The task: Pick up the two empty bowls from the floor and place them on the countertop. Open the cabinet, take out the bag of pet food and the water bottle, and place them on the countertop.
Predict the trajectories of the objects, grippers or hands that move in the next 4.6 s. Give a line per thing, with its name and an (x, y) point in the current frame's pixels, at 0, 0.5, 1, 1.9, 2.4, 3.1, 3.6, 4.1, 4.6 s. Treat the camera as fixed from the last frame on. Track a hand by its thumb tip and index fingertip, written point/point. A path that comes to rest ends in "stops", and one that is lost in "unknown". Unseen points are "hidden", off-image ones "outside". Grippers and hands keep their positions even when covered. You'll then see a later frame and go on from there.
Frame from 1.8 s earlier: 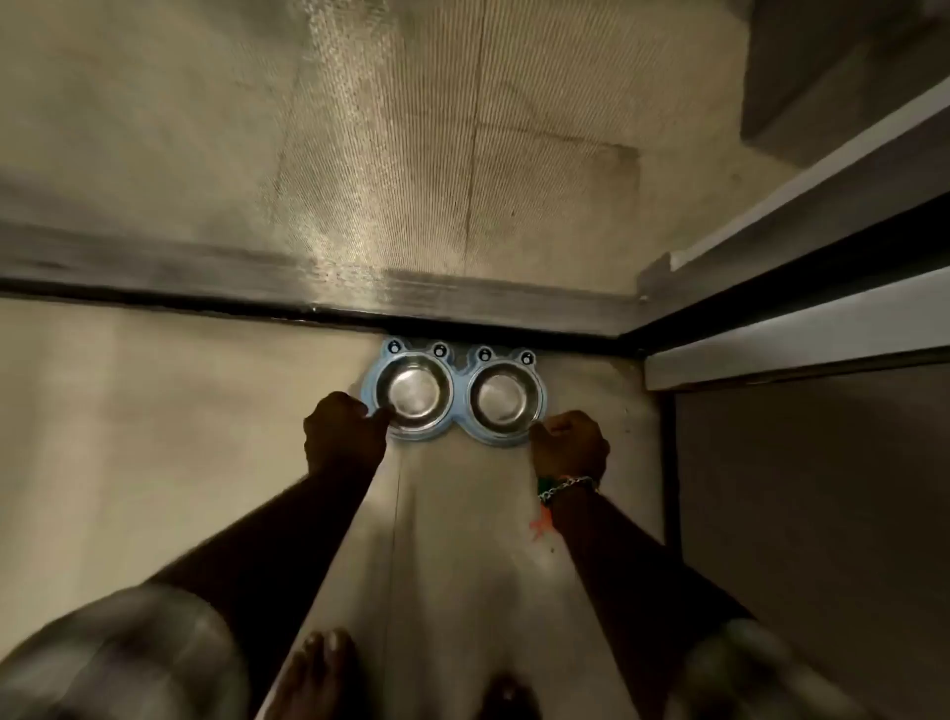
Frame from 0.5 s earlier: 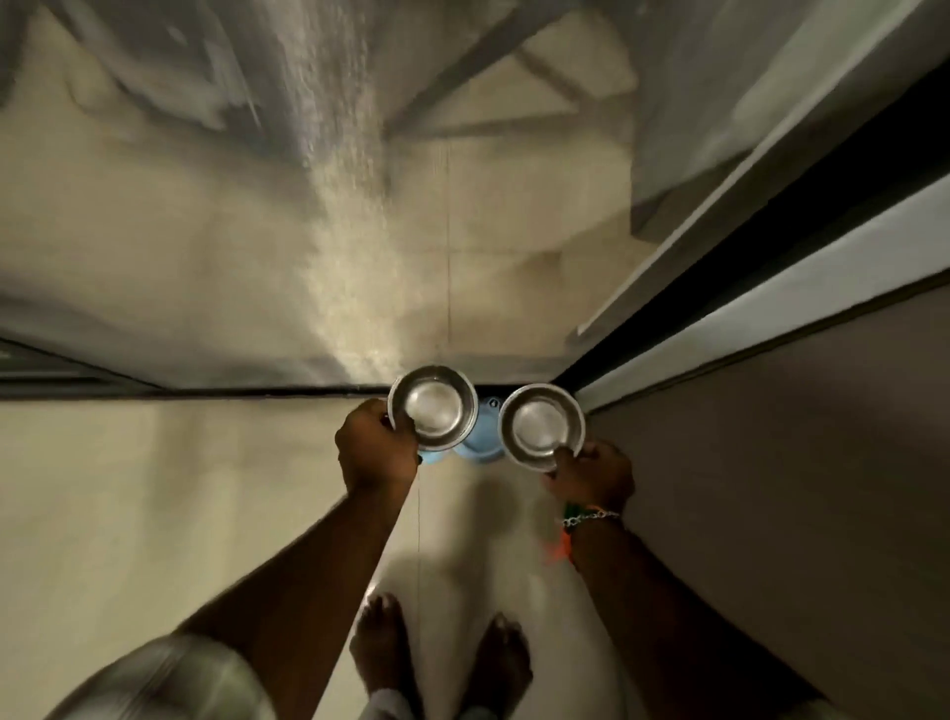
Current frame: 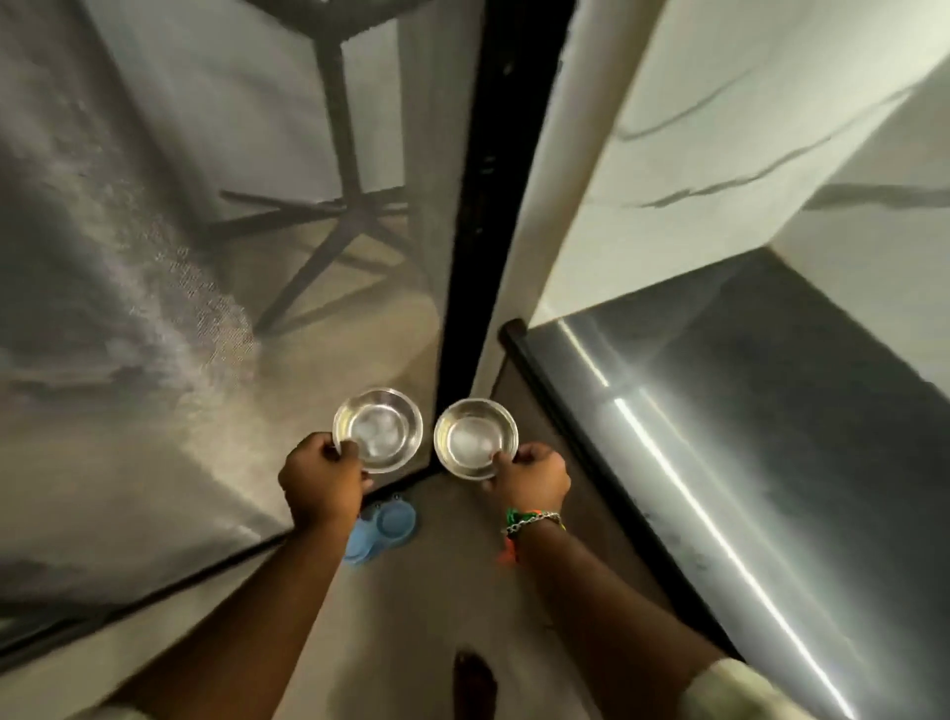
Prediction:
small steel bowl: (377, 430) (684, 468) (922, 552) (886, 516) outside outside outside outside hidden
small steel bowl: (475, 438) (821, 558) outside outside outside outside outside hidden hidden
left hand: (348, 448)/(351, 460) (602, 453)/(586, 439) (815, 516)/(785, 502) (799, 505)/(784, 489) (921, 455)/(880, 441) unknown
right hand: (492, 453)/(500, 462) (777, 566)/(813, 597) outside outside outside unknown

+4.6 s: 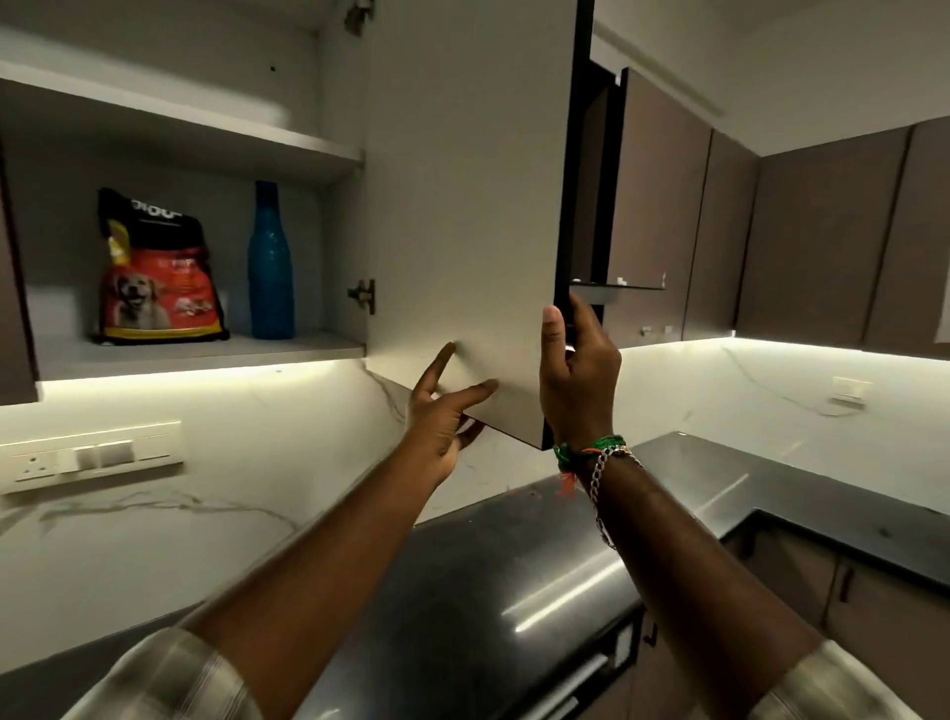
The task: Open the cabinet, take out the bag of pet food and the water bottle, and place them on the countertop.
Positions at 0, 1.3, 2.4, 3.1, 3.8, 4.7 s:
brown cabinet door with paper sheet: (468, 186) (440, 356) stops
red and black pet food bag: (157, 273) (157, 273) (160, 272) (162, 272) (177, 269) (284, 527)
blue water bottle: (270, 267) (270, 267) (266, 268) (271, 267) (276, 265) (369, 498)
left hand: (496, 381)/(460, 344) (193, 326)/(174, 310) (186, 300)/(114, 272) (185, 307)/(128, 282) (190, 305)/(138, 282) (293, 568)/(246, 542)
right hand: (552, 309)/(555, 292) (269, 342)/(276, 318) (245, 276)/(294, 262) (244, 284)/(277, 274) (249, 289)/(285, 273) (345, 539)/(377, 511)

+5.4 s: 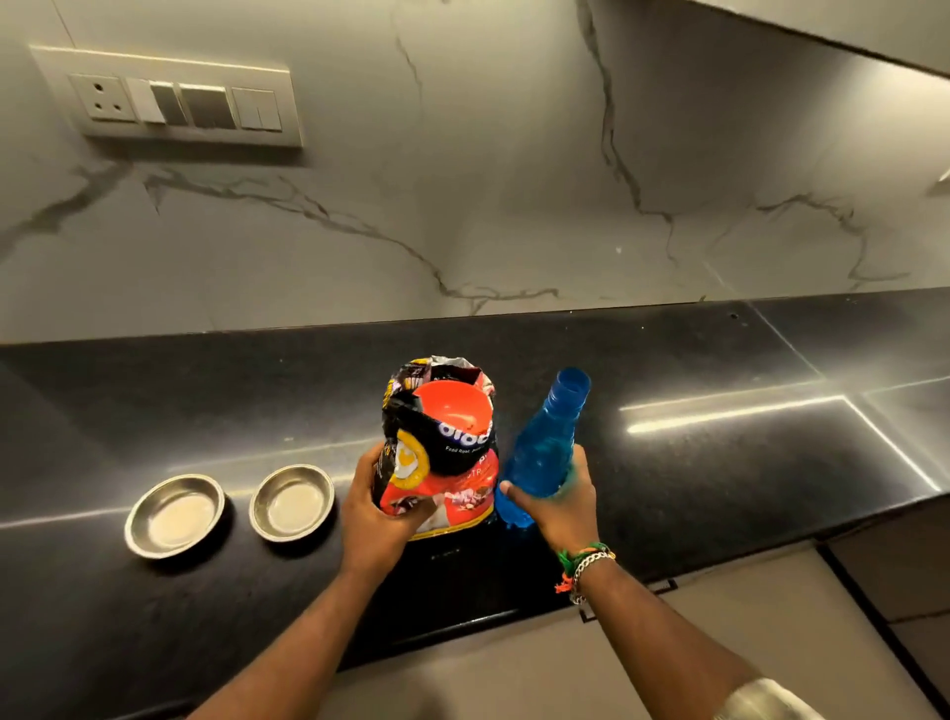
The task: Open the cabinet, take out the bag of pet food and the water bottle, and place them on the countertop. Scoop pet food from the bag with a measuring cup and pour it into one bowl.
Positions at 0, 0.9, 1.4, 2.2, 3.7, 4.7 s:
red and black pet food bag: (438, 448) (433, 461) (430, 469) (426, 479) (431, 482) (438, 481)
red measuring cup: (453, 407) (453, 407) (423, 431) (424, 446) (411, 474) (441, 423)
left hand: (438, 504)/(399, 453) (444, 545)/(399, 449) (396, 433)/(390, 394) (363, 468)/(364, 448) (372, 490)/(393, 486) (371, 464)/(382, 457)
right hand: (503, 491)/(547, 451) (572, 455)/(578, 426) (429, 391)/(425, 382) (443, 410)/(445, 396) (401, 481)/(426, 451) (474, 399)/(465, 402)

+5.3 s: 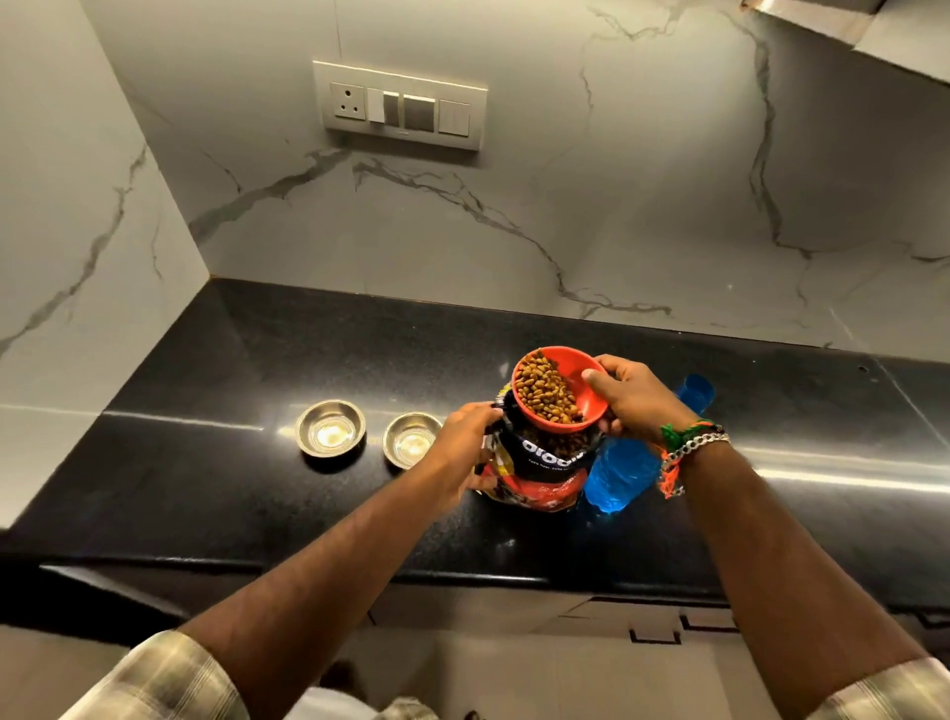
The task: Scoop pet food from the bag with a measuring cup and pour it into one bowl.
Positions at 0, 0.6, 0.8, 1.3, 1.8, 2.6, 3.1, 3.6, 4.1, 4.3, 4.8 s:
red and black pet food bag: (537, 453) (563, 440) stops
red measuring cup: (560, 389) (371, 389) (364, 410) (351, 410) (347, 408) (348, 402) (353, 399) (342, 402) (342, 401) (352, 396) (350, 395)
left hand: (496, 417)/(507, 415) (300, 446)/(277, 430) (290, 438)/(296, 435) (297, 440)/(299, 436) stops
right hand: (586, 371)/(573, 376) (390, 375)/(384, 379) (381, 399)/(376, 402) (350, 386)/(360, 389) (329, 392)/(350, 380) (330, 390)/(354, 372) (339, 392)/(360, 372) (330, 389)/(350, 371) (329, 384)/(352, 373) (336, 377)/(360, 366) (335, 388)/(360, 366)

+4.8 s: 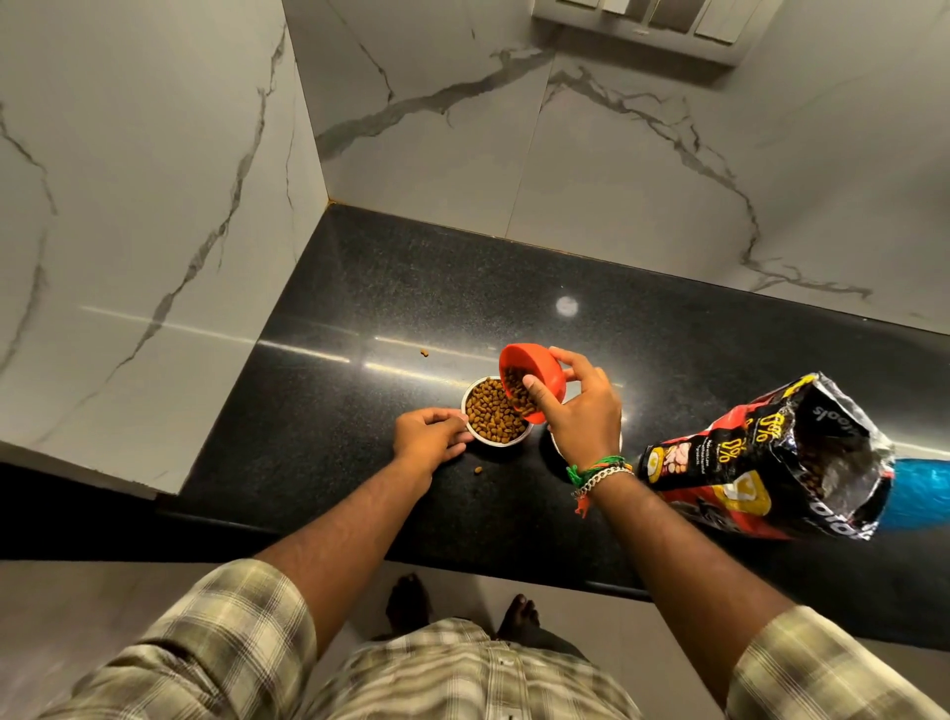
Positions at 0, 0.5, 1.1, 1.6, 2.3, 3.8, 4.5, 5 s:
red and black pet food bag: (773, 462) (773, 462) (773, 462) (756, 472) (746, 460) (771, 456) stops
red measuring cup: (531, 382) (551, 372) (693, 367) (937, 441) (795, 455) (818, 471) stops
left hand: (463, 422)/(465, 417) (456, 421)/(461, 419) (491, 398)/(485, 396) (826, 442)/(770, 464) (785, 454)/(772, 463) (430, 417)/(418, 395) stops
right hand: (529, 379)/(552, 352) (575, 360)/(580, 370) (744, 366)/(723, 383) outside (832, 463)/(817, 457) (558, 353)/(550, 348) (493, 346)/(487, 347) (420, 346)/(420, 347)

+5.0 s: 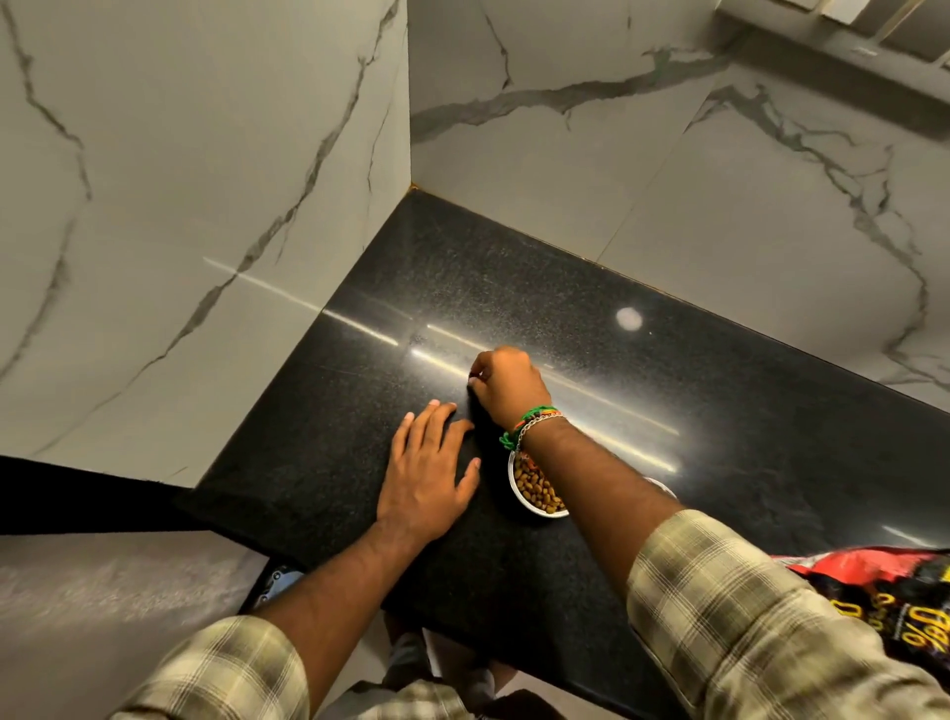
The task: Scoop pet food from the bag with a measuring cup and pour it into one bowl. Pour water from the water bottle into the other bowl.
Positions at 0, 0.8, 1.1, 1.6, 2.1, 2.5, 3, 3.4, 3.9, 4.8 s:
small steel bowl: (659, 491) (659, 491) (659, 491) (659, 491) (659, 491) (659, 491) (659, 491) (659, 491) (638, 533) (649, 563)
left hand: (473, 461)/(463, 425) (476, 471)/(474, 435) (478, 477)/(475, 437) (488, 502)/(480, 451) (531, 597)/(511, 538) (618, 660)/(603, 590) (611, 653)/(596, 599) (615, 543)/(612, 566) (621, 543)/(615, 556) (621, 567)/(622, 552)
right hand: (477, 376)/(476, 376) (545, 465)/(545, 465) (572, 477)/(568, 475) (654, 562)/(638, 545) outside outside outside outside outside/(721, 717) outside

